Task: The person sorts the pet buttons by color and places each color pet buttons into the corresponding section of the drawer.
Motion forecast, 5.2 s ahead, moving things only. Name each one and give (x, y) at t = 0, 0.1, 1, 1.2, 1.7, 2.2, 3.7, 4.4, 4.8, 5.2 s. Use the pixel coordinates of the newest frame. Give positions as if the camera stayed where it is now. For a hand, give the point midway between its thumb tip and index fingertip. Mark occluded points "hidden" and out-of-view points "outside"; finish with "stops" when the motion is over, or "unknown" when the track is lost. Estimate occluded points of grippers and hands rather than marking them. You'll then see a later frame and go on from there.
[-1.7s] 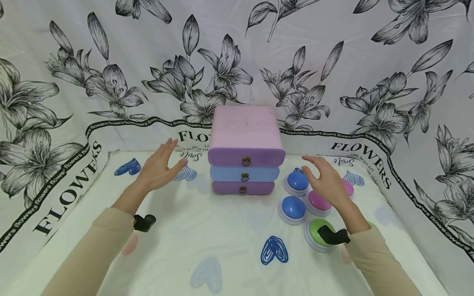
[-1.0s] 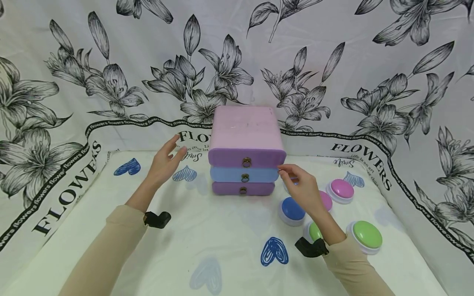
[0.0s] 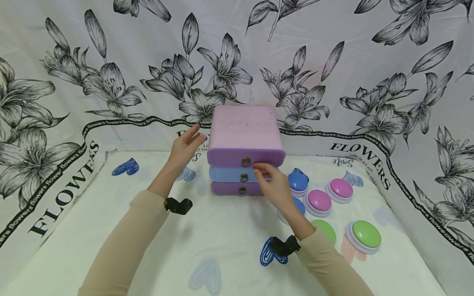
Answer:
purple plastic drawer: (246, 157) (246, 157) (246, 157) (246, 157) (246, 159) (247, 165) (247, 178) (246, 184) stops
left hand: (196, 129) (198, 129) (208, 129) stops
right hand: (249, 168) (247, 169) (236, 167) (234, 167) (235, 169) (236, 178) (238, 208) (238, 219) (239, 223) (238, 227)

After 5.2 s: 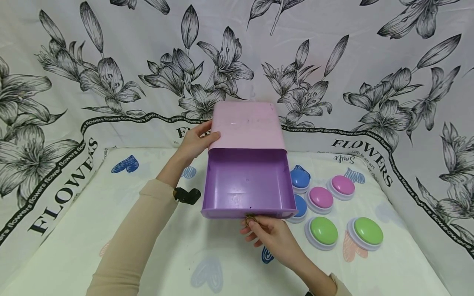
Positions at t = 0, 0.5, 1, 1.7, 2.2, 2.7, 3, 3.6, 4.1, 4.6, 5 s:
green pet button: (322, 232) (322, 232) (322, 232) (322, 232) (322, 232) (323, 233) (322, 233) (324, 231) (327, 216) (330, 198) (328, 186)
right hand: (240, 225) (241, 228) (262, 232) (312, 218) (320, 225) (320, 231) (320, 232) (321, 229) (325, 215) (327, 198) (326, 186)

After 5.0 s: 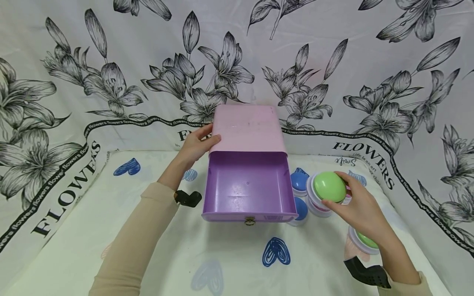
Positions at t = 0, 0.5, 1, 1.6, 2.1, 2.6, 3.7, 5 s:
green pet button: (327, 188) (309, 176) (274, 170) (247, 175) (232, 178) stops
right hand: (326, 188) (307, 177) (272, 172) (243, 175) (228, 177) (223, 179) (222, 175) (271, 159)

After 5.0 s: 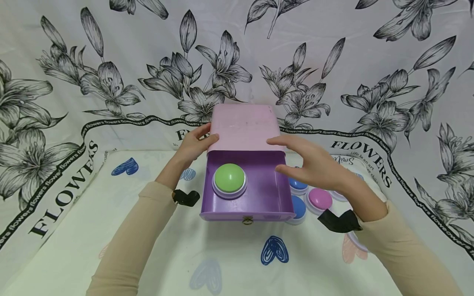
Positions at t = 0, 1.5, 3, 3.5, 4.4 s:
green pet button: (358, 240) (358, 240) (365, 233) (364, 231) (351, 202)
right hand: (269, 158) (360, 198) (366, 232) (364, 229) (349, 201)

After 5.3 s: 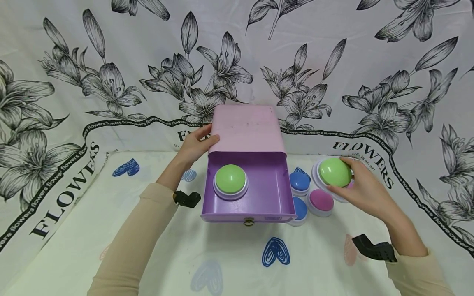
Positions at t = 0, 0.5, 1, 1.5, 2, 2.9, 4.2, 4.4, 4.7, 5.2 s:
green pet button: (333, 173) (313, 165) (287, 168) (271, 178) (265, 181) stops
right hand: (329, 173) (310, 166) (285, 169) (267, 178) (261, 181) (259, 179) (259, 179) (259, 186) (256, 207) (253, 236)

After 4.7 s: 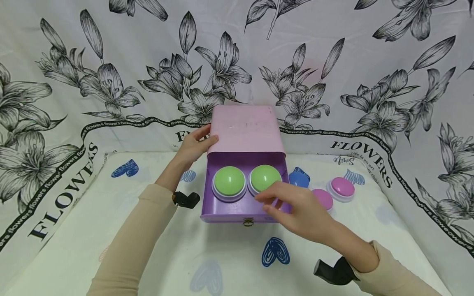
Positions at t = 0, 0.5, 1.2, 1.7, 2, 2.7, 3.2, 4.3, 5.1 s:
purple plastic drawer: (247, 189) (247, 189) (247, 189) (247, 189) (246, 189) (248, 187) (248, 184) (247, 173) (247, 165)
right hand: (255, 207) (253, 236) (247, 239) (244, 237) (240, 235) (239, 223) (238, 217) (237, 189) (236, 176)

